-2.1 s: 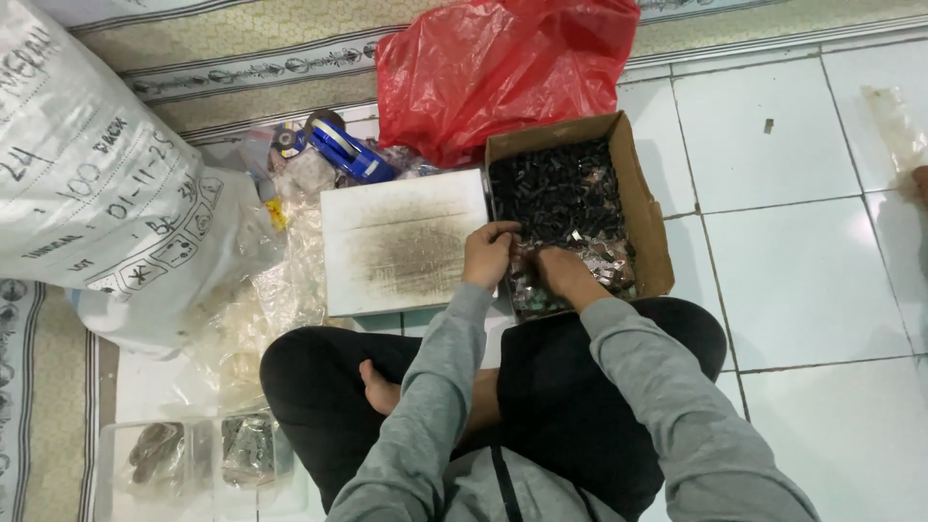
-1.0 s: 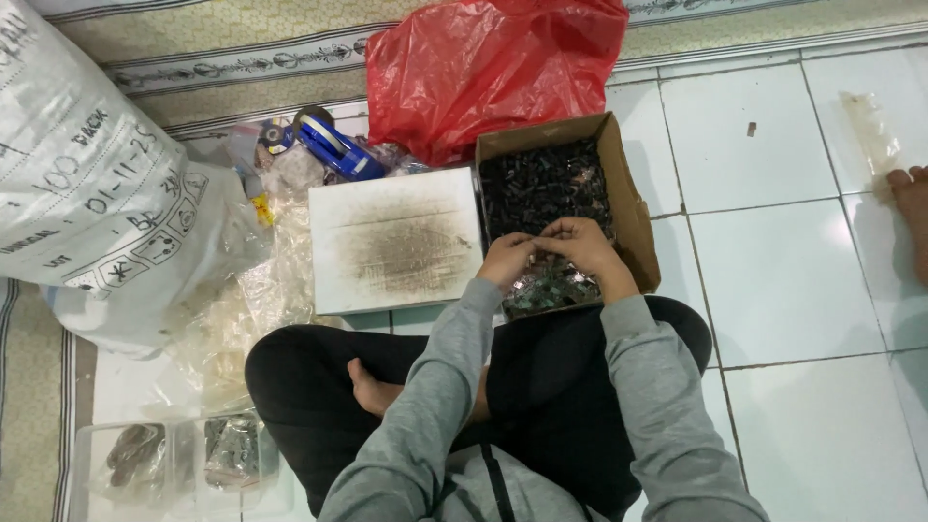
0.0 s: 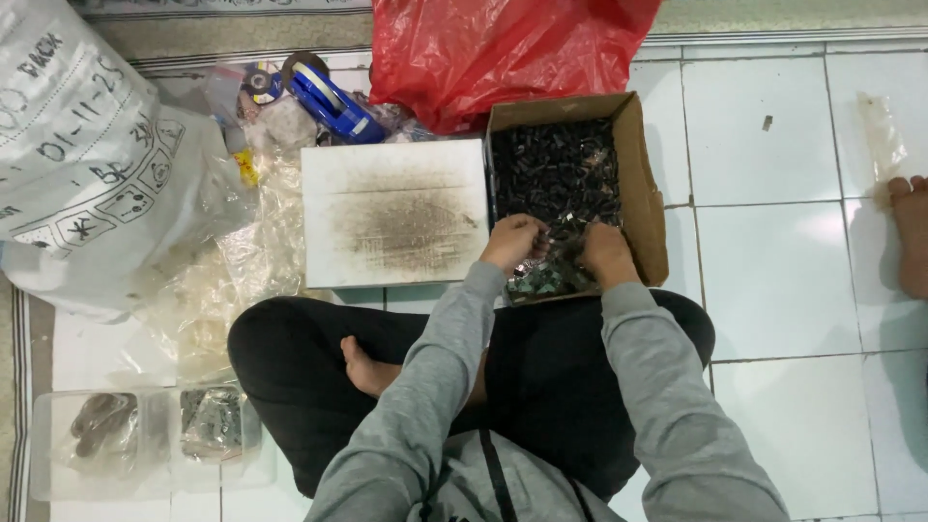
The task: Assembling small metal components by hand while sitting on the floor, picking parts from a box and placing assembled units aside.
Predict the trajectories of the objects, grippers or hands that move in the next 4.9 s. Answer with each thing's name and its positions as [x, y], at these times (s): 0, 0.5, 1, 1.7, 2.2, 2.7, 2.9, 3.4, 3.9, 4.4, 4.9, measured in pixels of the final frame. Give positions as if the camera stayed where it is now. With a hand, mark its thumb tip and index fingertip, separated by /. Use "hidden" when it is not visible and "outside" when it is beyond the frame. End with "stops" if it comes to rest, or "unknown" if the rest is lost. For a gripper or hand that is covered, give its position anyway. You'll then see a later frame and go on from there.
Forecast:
bunch of small silver metal plates: hidden hidden hidden hidden hidden [557, 220] [560, 218] [562, 220] [564, 217] [552, 214] [430, 194]
left hand: [535, 231]/[548, 232] [549, 235]/[557, 237] [551, 233]/[552, 232] [529, 224]/[545, 215] [535, 222]/[540, 220] [518, 242]/[515, 240] [516, 243]/[514, 229] [519, 243]/[518, 235] [527, 239]/[521, 243] [552, 213]/[551, 210] [422, 189]/[426, 195]
right hand: [589, 250]/[587, 244] [567, 243]/[568, 240] [572, 248]/[573, 244] [565, 238]/[565, 231] [557, 241]/[553, 243] [559, 227]/[562, 218] [558, 226]/[558, 219] [561, 228]/[562, 223] [565, 216]/[568, 217] [554, 217]/[560, 213] [440, 197]/[444, 188]

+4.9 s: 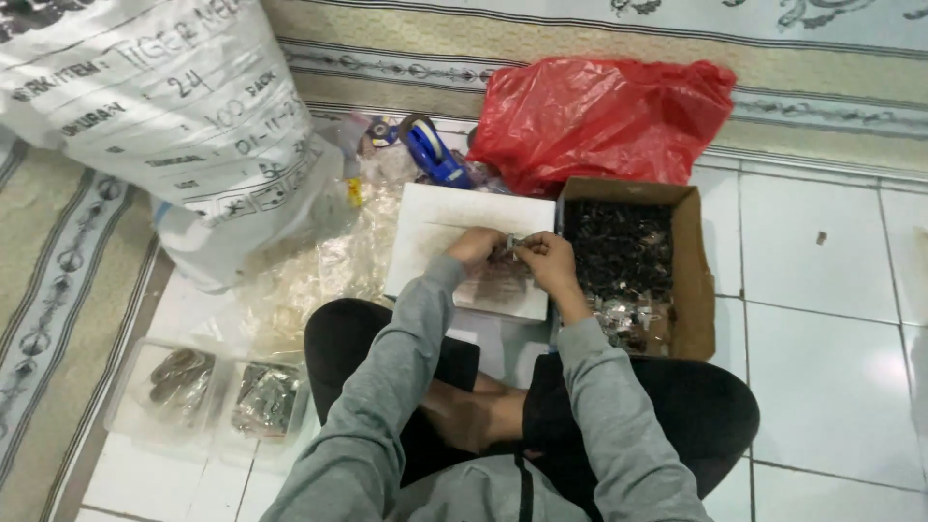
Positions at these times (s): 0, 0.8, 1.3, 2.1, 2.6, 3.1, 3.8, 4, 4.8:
bunch of small silver metal plates: [510, 245] [486, 240] stops
bunch of small silver metal plates: hidden hidden hidden hidden hidden hidden [604, 278] [600, 278] [638, 280]
left hand: [505, 239]/[505, 246] [466, 233]/[473, 220] [459, 226]/[467, 217] [606, 290]/[606, 290] [591, 289]/[592, 294] [602, 285]/[606, 283] [602, 282]/[609, 276] [603, 284]/[607, 279] [635, 281]/[633, 278]
right hand: [519, 249]/[523, 243] [512, 243]/[506, 231] [573, 246]/[569, 233] [639, 299]/[635, 287] [627, 309]/[624, 304] [626, 303]/[618, 293] [635, 285]/[635, 282] [633, 285]/[636, 282] [651, 282]/[651, 279]

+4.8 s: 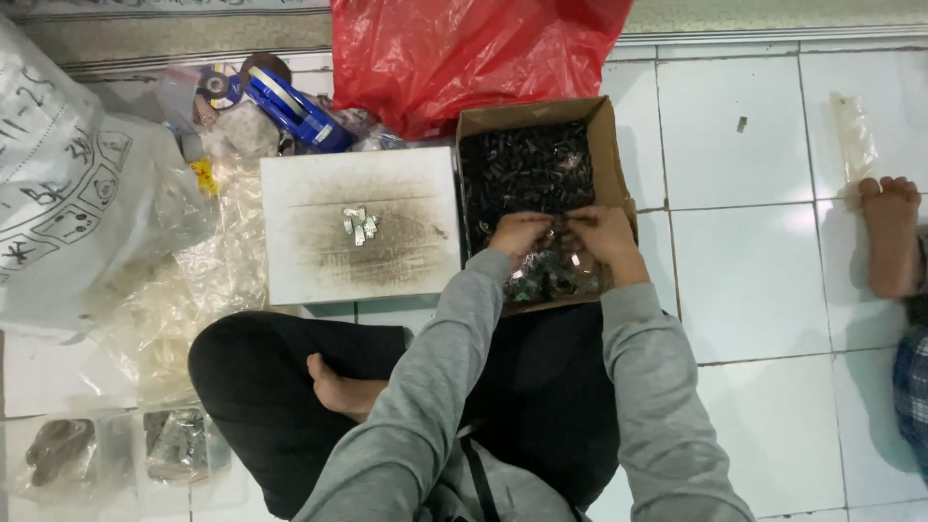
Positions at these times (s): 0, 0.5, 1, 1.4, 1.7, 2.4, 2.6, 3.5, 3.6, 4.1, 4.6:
bunch of small silver metal plates: [555, 220] [557, 226] [558, 232] [551, 234] [546, 236] [534, 239] [521, 237] [546, 243] [545, 243] [544, 230] [437, 216]
left hand: [552, 224]/[550, 219] [540, 236]/[539, 233] [569, 226]/[558, 233] [540, 230]/[543, 231] [540, 234]/[541, 233] [535, 244]/[537, 233] [522, 240]/[529, 230] [550, 242]/[543, 236] [549, 247]/[542, 236] [543, 230]/[540, 221] [432, 224]/[441, 205]
right hand: [569, 220]/[569, 215] [591, 253]/[590, 259] [557, 240]/[560, 234] [573, 254]/[572, 243] [567, 257]/[570, 256] [552, 249]/[546, 241] [550, 260]/[542, 246] [541, 253]/[552, 241] [544, 254]/[552, 241] [553, 232]/[555, 225] [443, 226]/[444, 213]

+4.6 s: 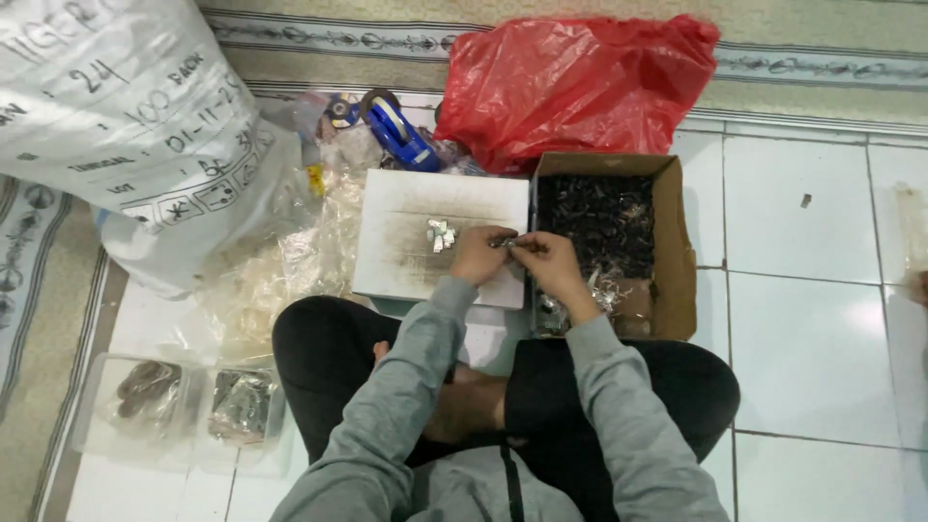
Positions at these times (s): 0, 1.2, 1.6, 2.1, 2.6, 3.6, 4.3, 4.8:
bunch of small silver metal plates: [508, 242] [462, 240] stops
left hand: [505, 246]/[514, 232] [565, 282]/[564, 292] [561, 278]/[558, 288] [563, 265]/[562, 275] [553, 272]/[549, 285] [577, 286]/[580, 278] [574, 245]/[569, 257] [584, 245]/[569, 248]
right hand: [514, 249]/[516, 239] [593, 305]/[594, 307] [590, 298]/[586, 304] [570, 296]/[573, 310] [580, 305]/[577, 304] [586, 282]/[587, 279] [581, 286]/[587, 277] [583, 295]/[581, 298]

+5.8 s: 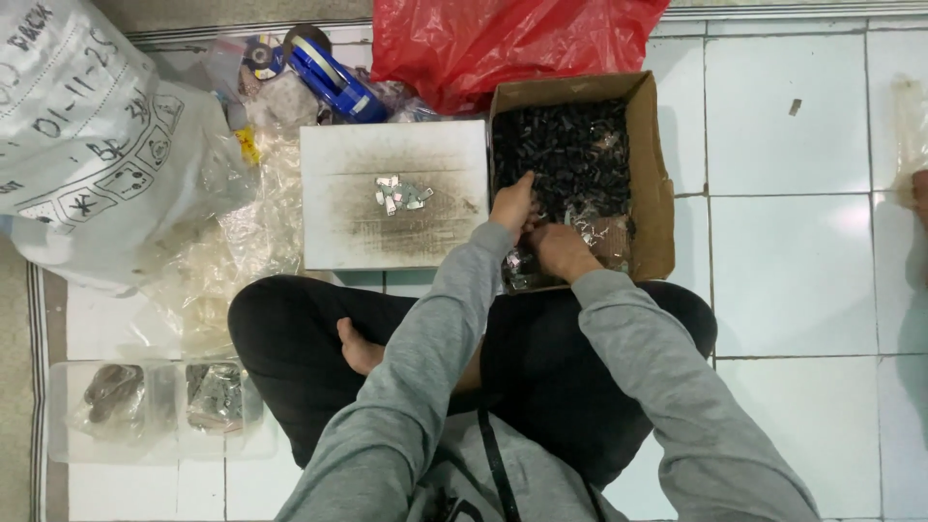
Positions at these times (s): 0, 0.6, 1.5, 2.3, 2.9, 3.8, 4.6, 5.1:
bunch of small silver metal plates: hidden [554, 217] [552, 213] [554, 204] [453, 186] [393, 214] stops
left hand: [532, 172]/[537, 196] [555, 211]/[552, 215] [551, 221]/[548, 220] [559, 213]/[550, 209] [457, 193]/[451, 188] [525, 232]/[531, 223] [532, 234]/[532, 246] [546, 235]/[549, 232]
right hand: [540, 247]/[538, 251] [559, 220]/[564, 222] [566, 221]/[571, 217] [564, 205]/[561, 200] [463, 187]/[460, 179] [583, 255]/[583, 245] [578, 244]/[576, 236] [565, 228]/[573, 225]

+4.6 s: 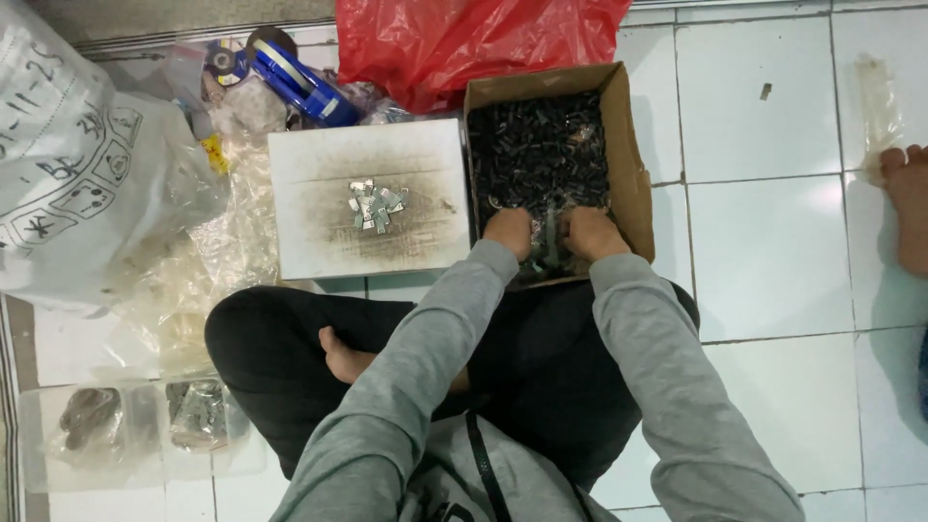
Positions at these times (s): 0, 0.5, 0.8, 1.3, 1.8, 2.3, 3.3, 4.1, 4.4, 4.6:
left hand: [520, 232]/[521, 244] [534, 232]/[537, 229] [542, 230]/[542, 222] [527, 208]/[532, 202] [523, 202]/[530, 203] [539, 217]/[539, 220] [511, 192]/[524, 188] [518, 199]/[529, 200] [536, 207]/[536, 206] [536, 208]/[536, 208]
right hand: [566, 239]/[563, 231] [552, 224]/[561, 220] [540, 230]/[548, 224] [540, 254]/[541, 225] [550, 242]/[550, 233] [548, 230]/[551, 224] [518, 251]/[515, 241] [536, 219]/[542, 213] [539, 210]/[538, 208] [541, 206]/[541, 209]

